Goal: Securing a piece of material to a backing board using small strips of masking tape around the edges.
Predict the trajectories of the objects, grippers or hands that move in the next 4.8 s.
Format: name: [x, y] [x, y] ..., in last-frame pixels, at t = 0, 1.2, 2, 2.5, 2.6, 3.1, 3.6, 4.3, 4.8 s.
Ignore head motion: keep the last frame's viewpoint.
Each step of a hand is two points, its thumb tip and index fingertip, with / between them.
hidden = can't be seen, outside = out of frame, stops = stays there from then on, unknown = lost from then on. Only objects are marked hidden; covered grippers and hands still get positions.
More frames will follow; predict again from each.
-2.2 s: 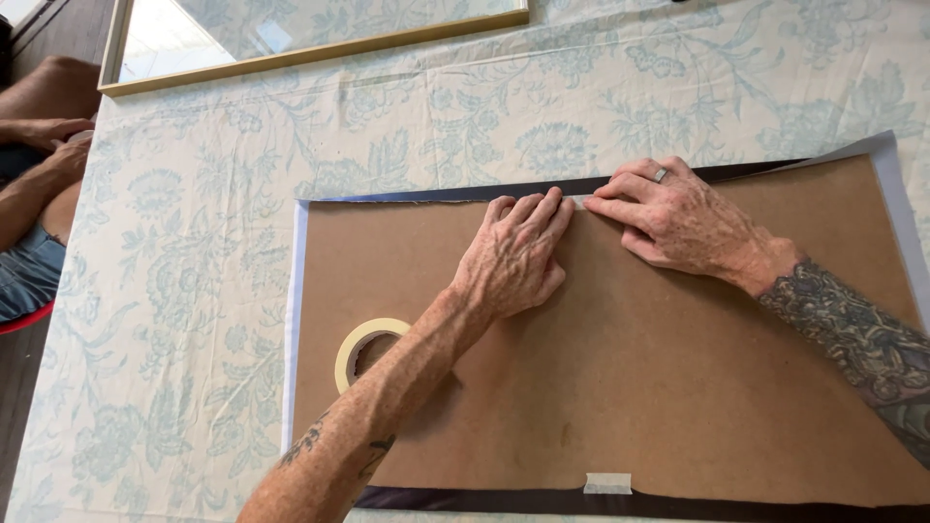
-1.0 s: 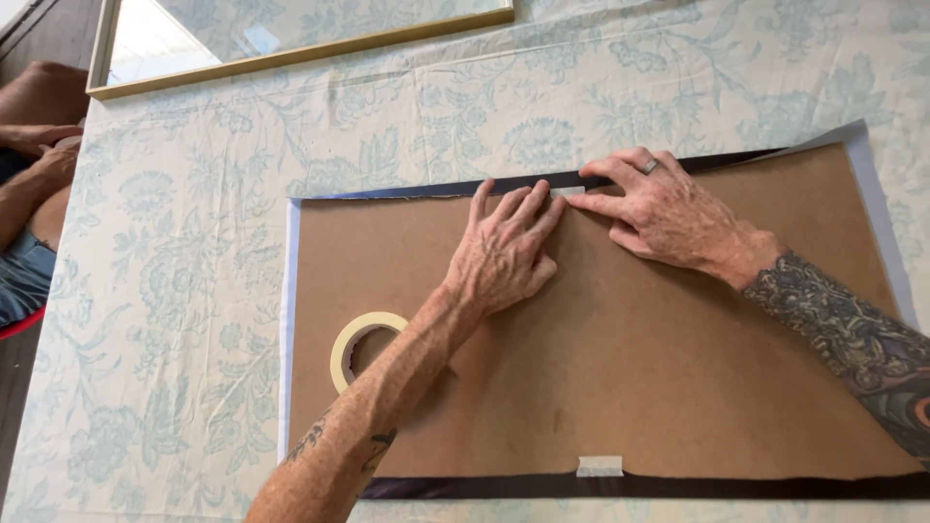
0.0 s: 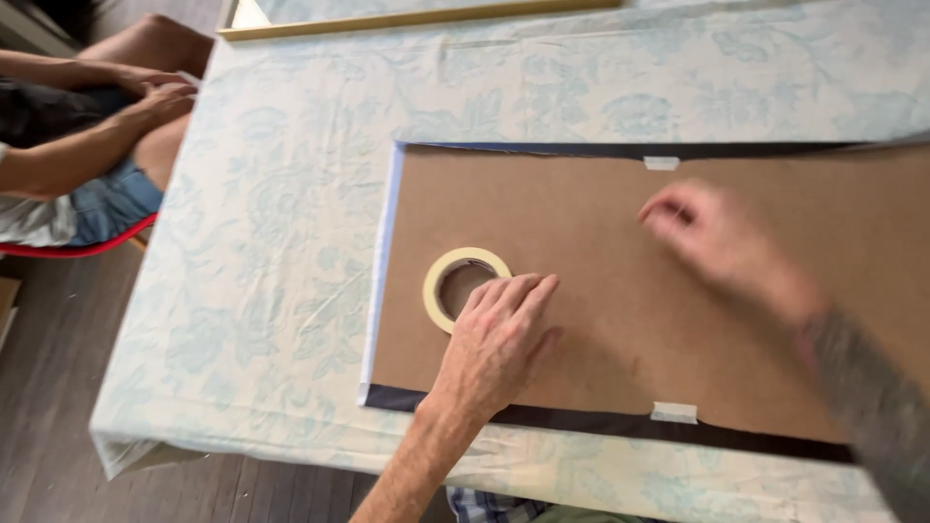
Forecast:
left hand: [557, 330]/[553, 280] [568, 396]/[570, 373] [570, 416]/[570, 388] [644, 461]/[646, 437] [645, 468]/[643, 434] [661, 475]/[644, 427] [665, 471]/[653, 419] [655, 464]/[635, 442] [587, 428]/[579, 405]
right hand: [652, 219]/[645, 220] [666, 159]/[667, 171] [675, 177]/[672, 182] [658, 410]/[670, 426] [643, 403]/[652, 415] [648, 412]/[669, 424] [689, 403]/[697, 415] [674, 405]/[685, 421] [667, 427]/[676, 438]

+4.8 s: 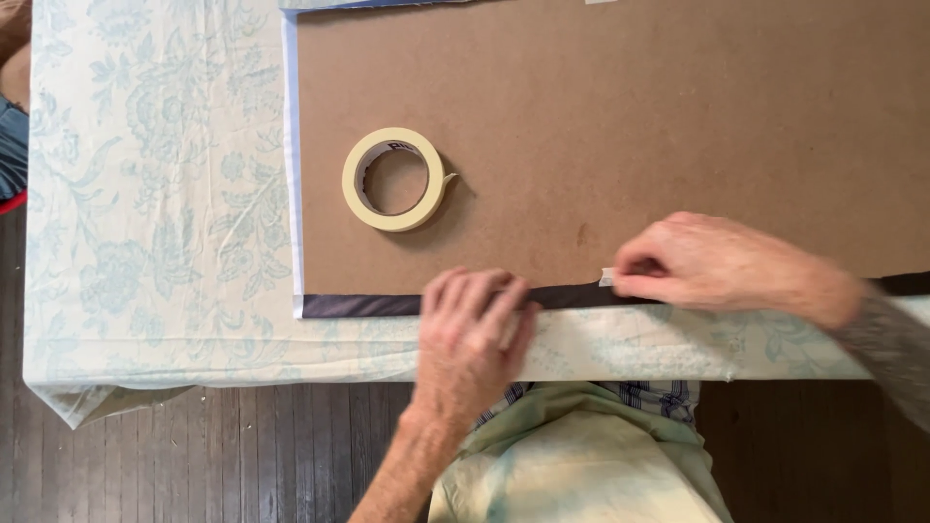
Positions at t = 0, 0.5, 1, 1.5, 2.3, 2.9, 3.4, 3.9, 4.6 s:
roll of masking tape: [392, 179] [392, 179] [405, 171] [422, 174] [410, 172] [150, 284] stops
left hand: [535, 304]/[525, 282] [425, 236]/[410, 181] [447, 219]/[444, 177] [456, 221]/[463, 178] [456, 217]/[466, 174] [206, 288]/[177, 260] [589, 375]/[588, 337] [602, 344]/[606, 319] [606, 345]/[601, 315]
right hand: [619, 292]/[630, 303] [496, 227]/[476, 167] [477, 180]/[466, 157] [489, 185]/[484, 169] [480, 175]/[472, 165] outside outside outside outside

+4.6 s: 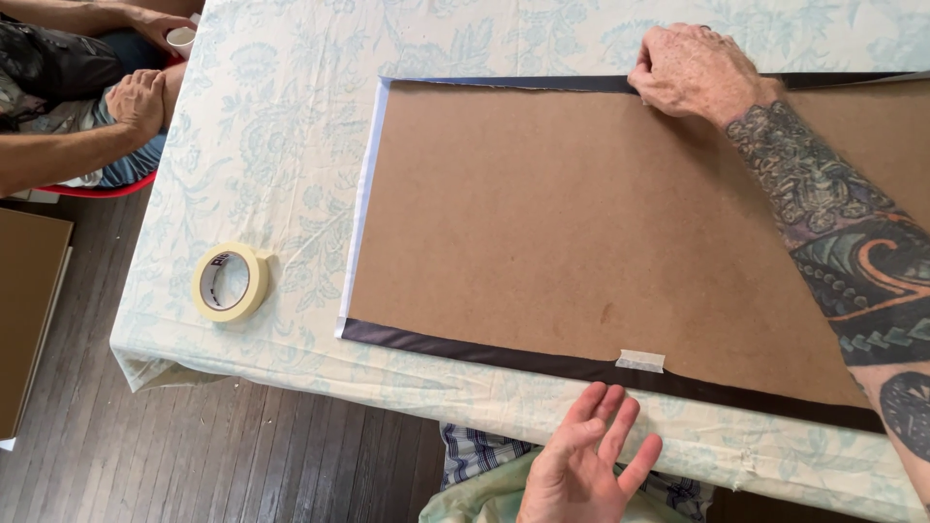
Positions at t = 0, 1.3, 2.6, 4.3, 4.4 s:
brown backing board wrapped in fabric: [647, 222] [748, 225] [706, 241] [718, 173] [756, 110]
left hand: [597, 419]/[602, 388] [628, 361]/[622, 344] [569, 423]/[567, 386] outside outside
right hand: [642, 69]/[652, 74] [860, 74]/[833, 79] [825, 99]/[828, 111] unknown

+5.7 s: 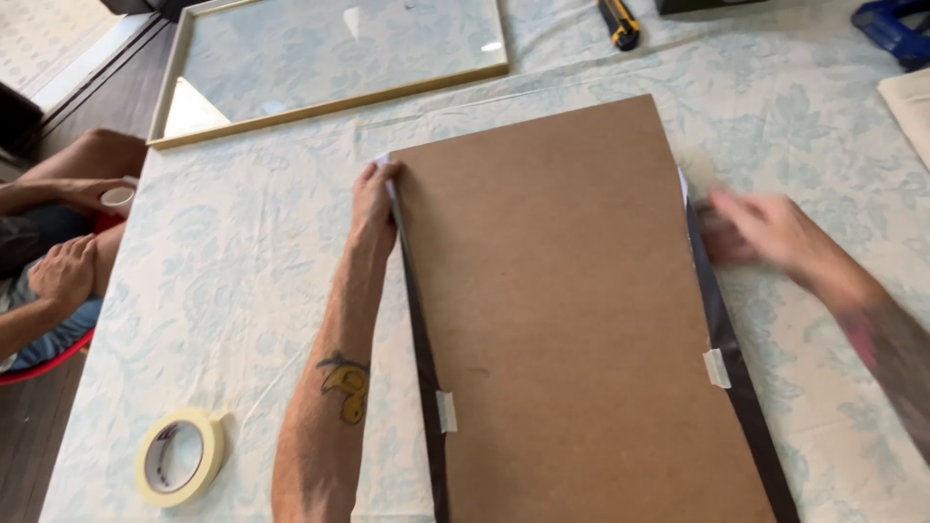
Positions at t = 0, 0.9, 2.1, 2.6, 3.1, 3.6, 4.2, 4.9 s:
brown backing board wrapped in fabric: [578, 389] [578, 373] [562, 300] [559, 299] [554, 307] [554, 307] [563, 301] [567, 287]
left hand: [396, 163]/[394, 159] [405, 159]/[413, 157] [406, 110]/[401, 107] [409, 115]/[413, 117] [391, 239]/[389, 220] outside outside outside
right hand: [716, 189]/[699, 219] [625, 112]/[632, 97] [621, 65]/[620, 52] [627, 75]/[627, 60] [688, 178]/[685, 160] [832, 450]/[830, 459] outside outside

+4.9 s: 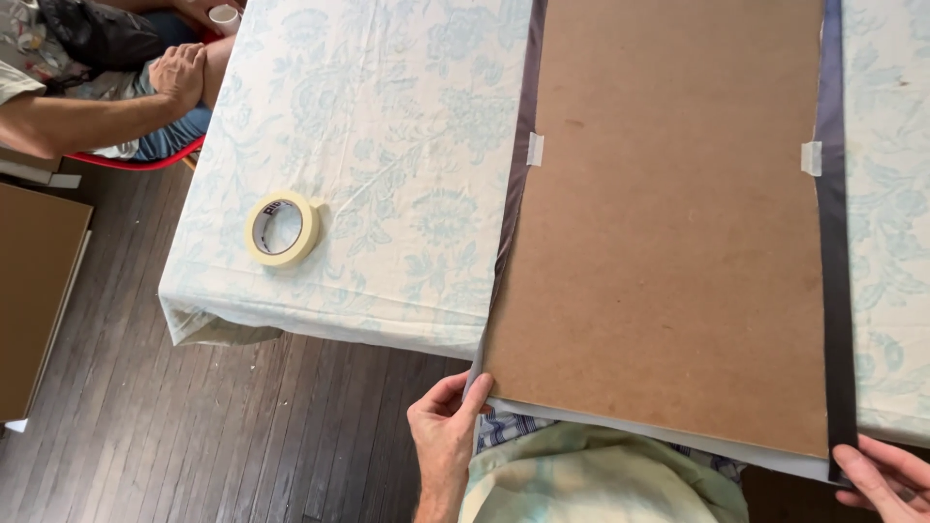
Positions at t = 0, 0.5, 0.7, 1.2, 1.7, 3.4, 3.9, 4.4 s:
brown backing board wrapped in fabric: [673, 157] [672, 144] [672, 137] [678, 139] [678, 143] [663, 143] [673, 167] [680, 149]
left hand: [488, 377]/[484, 374] [487, 360]/[485, 359] [487, 355]/[480, 351] [507, 369]/[499, 361] [512, 378]/[514, 367] [497, 396]/[503, 379] [486, 380]/[492, 374] [485, 380]/[494, 378]
right hand: [837, 452]/[853, 436] [839, 425]/[865, 412] [841, 428]/[857, 407] [829, 441]/[867, 409] [841, 439]/[855, 429] [832, 451]/[833, 441] unknown

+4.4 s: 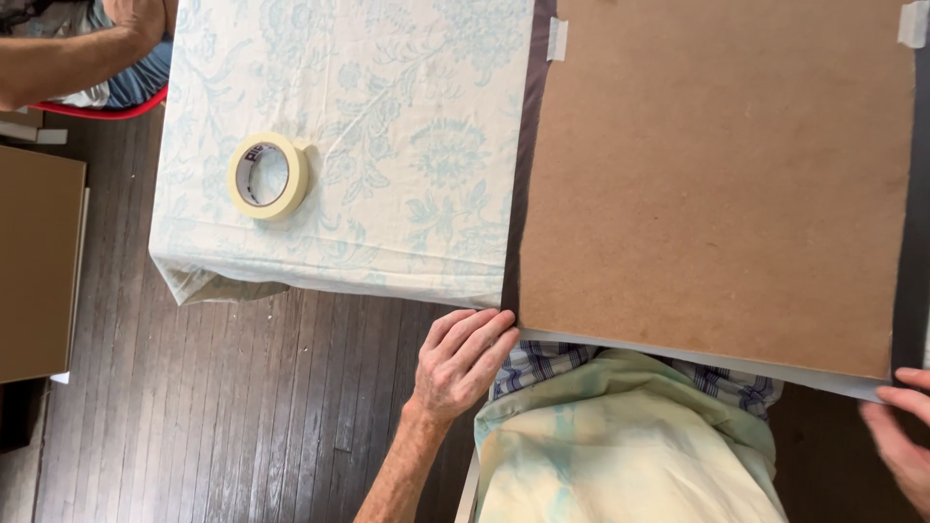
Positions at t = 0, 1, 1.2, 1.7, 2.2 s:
left hand: [507, 334]/[517, 331] [488, 231]/[483, 201] [395, 38]/outside outside outside
right hand: [872, 402]/[880, 397] [877, 305]/[890, 265] outside outside outside

